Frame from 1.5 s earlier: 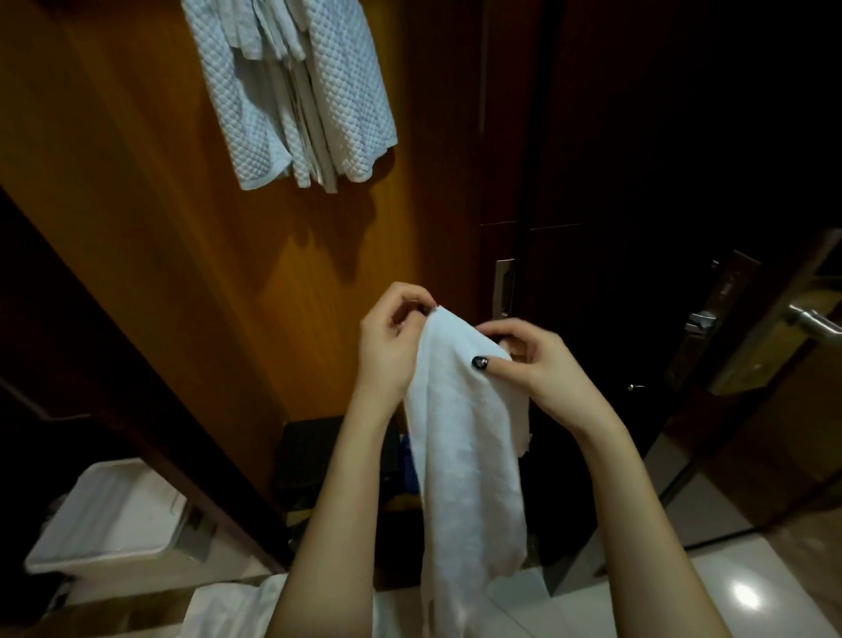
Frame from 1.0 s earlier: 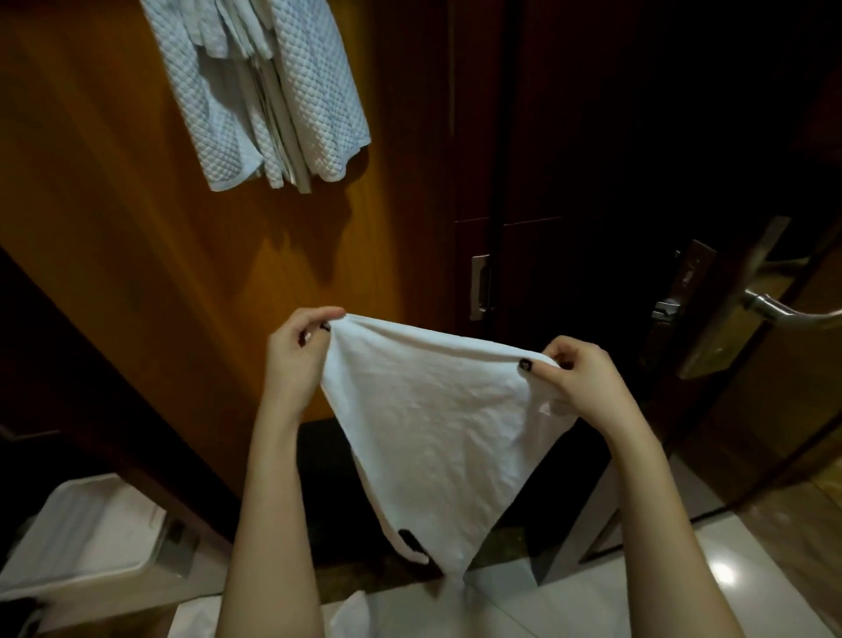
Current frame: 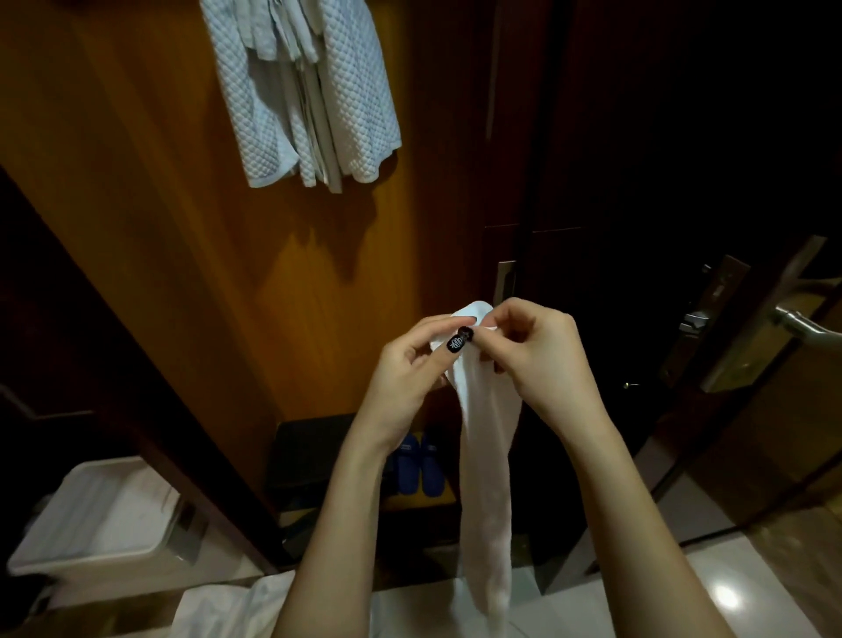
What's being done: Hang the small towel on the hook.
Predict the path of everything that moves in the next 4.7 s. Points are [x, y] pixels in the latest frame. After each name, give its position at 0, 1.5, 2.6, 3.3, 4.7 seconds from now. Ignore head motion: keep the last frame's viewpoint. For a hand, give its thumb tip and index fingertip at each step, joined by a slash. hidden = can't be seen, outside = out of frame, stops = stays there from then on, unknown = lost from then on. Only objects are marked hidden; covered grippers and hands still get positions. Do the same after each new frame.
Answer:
long white hand towel: [487, 460] [441, 410] [448, 437] [409, 440] [480, 319]
left hand: [460, 334]/[473, 316] [372, 277]/[370, 276] [428, 277]/[434, 261] [412, 268]/[427, 257] [472, 113]/[467, 47]
right hand: [468, 326]/[478, 340] [516, 297]/[541, 307] [470, 317]/[465, 291] [428, 269]/[438, 264] [491, 223]/[512, 141]

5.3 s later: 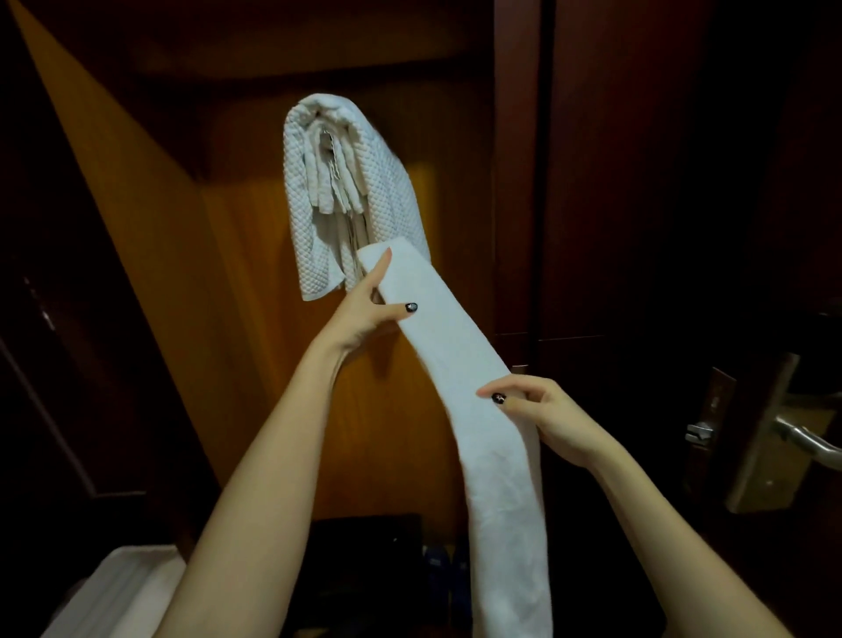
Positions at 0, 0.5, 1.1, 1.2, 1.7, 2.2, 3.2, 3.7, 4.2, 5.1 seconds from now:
long white hand towel: [500, 460] [439, 426] [364, 382] [365, 395] [377, 354] [395, 323] [340, 272] [362, 277] [361, 309] [386, 219]
left hand: [414, 311]/[397, 260] [418, 268]/[419, 225] [352, 228]/[349, 195] [357, 235]/[360, 214] [326, 215]/[344, 216] [302, 164]/[300, 142] [294, 115]/[281, 92] [292, 111]/[272, 84] [294, 175]/[278, 152] [248, 121]/[225, 94]
right hand: [494, 399]/[476, 394] [433, 364]/[458, 315] [372, 332]/[391, 282] [347, 321]/[383, 268] [391, 369]/[384, 308] [413, 322]/[397, 303] [347, 316]/[359, 297] [365, 313]/[384, 299] [379, 331]/[377, 332] [400, 255]/[404, 250]

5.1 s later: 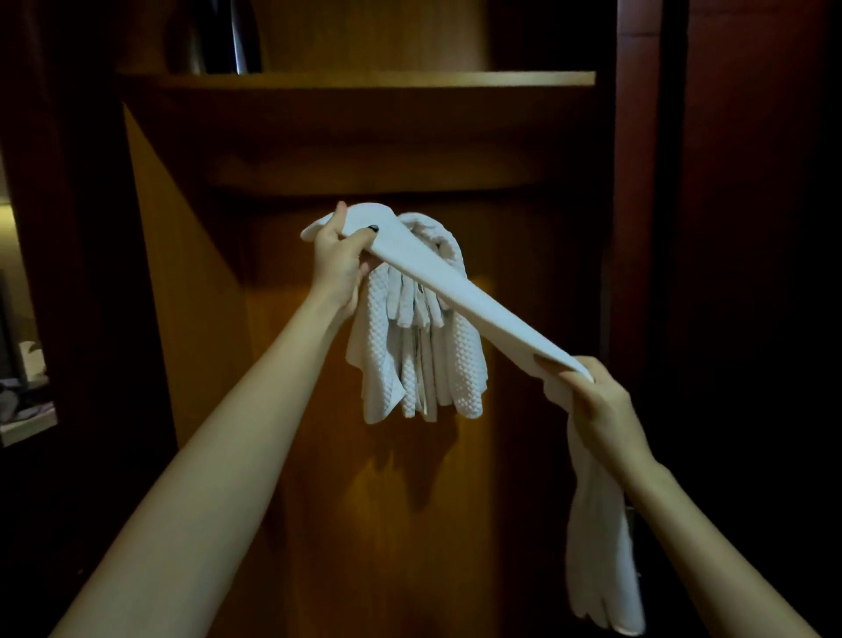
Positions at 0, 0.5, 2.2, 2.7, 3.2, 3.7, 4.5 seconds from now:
long white hand towel: [526, 345] [506, 208] [454, 230] [454, 228] [454, 227] [442, 217] [450, 230]
left hand: [373, 239]/[344, 211] [336, 207]/[296, 199] [315, 272]/[318, 266] unknown
right hand: [542, 385]/[540, 378] [559, 256]/[542, 222] [469, 257]/[462, 234] unknown

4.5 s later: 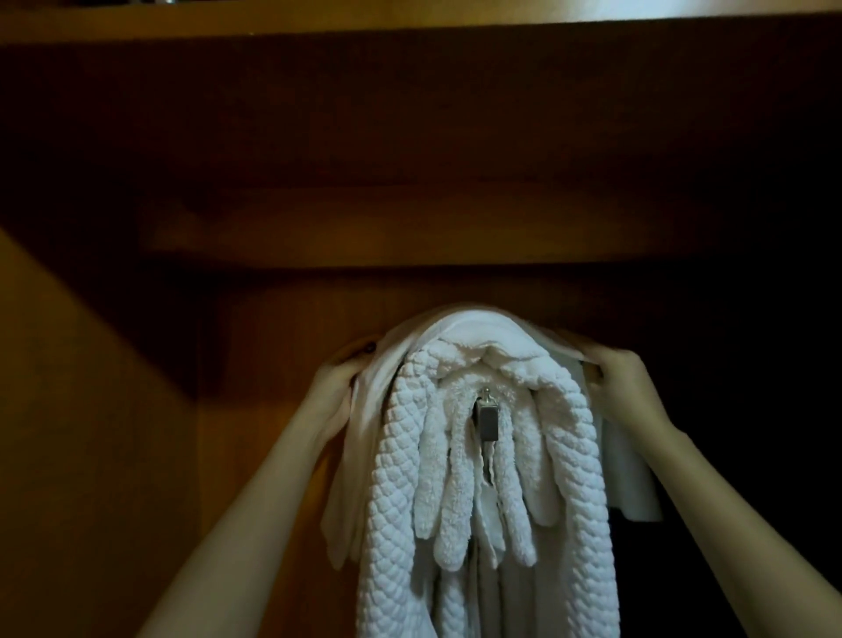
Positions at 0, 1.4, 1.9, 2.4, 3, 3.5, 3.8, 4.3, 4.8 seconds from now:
long white hand towel: [533, 329] [616, 542] stops
left hand: [382, 362]/[385, 342] [361, 343]/[384, 350] [338, 558]/[353, 520] outside unknown
right hand: [578, 373]/[564, 342] [567, 349]/[542, 343] [635, 559]/[609, 504] unknown

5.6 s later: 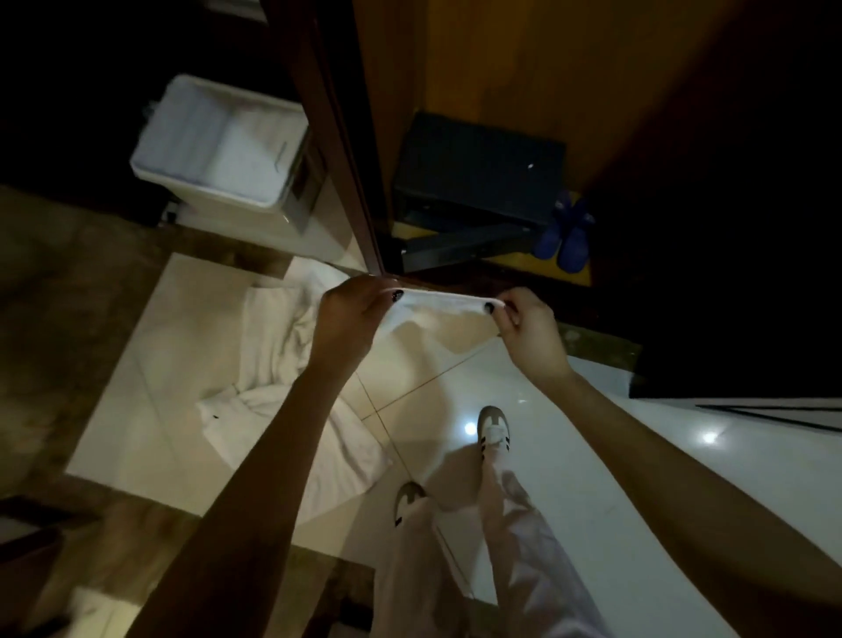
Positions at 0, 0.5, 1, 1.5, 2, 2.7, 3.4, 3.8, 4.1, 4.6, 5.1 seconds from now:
small square white washcloth: [441, 316] [464, 302] [708, 142] outside outside outside outside outside outside outside outside
left hand: [388, 290]/[394, 292] [347, 148]/[380, 141] unknown
right hand: [495, 306]/[499, 310] [714, 313]/[718, 338] unknown

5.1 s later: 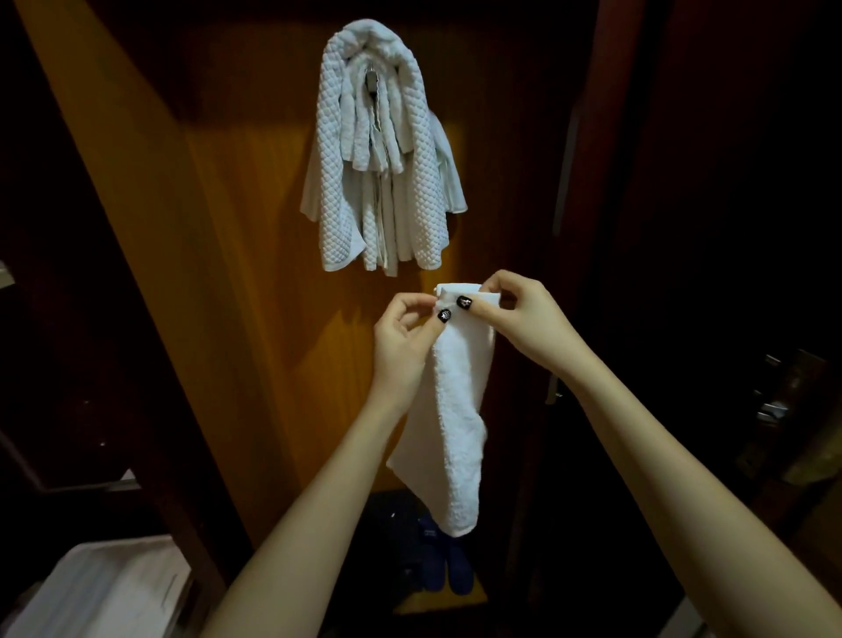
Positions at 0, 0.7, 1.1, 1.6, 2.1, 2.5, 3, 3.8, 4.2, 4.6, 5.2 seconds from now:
small square white washcloth: [451, 410] [465, 371] [452, 336] [470, 379] [510, 400] [486, 402] [512, 364] [539, 360] [523, 372] [502, 388] [503, 341]
left hand: [445, 312]/[436, 304] [442, 293]/[434, 254] [419, 271]/[403, 226] [470, 298]/[483, 282] [503, 413]/[498, 362] [462, 410]/[452, 400] [489, 413]/[496, 405] [496, 406]/[492, 406] [466, 397]/[457, 398] [438, 398]/[442, 393] [530, 415]/[463, 379]
right hand: [460, 299]/[481, 311] [464, 350]/[481, 278] [449, 379]/[471, 308] [481, 263]/[480, 226] [551, 275]/[543, 263] [543, 331]/[544, 329] [551, 269]/[550, 269] [596, 260]/[594, 259] [597, 286]/[593, 283] [582, 310]/[578, 309] [561, 263]/[558, 260]

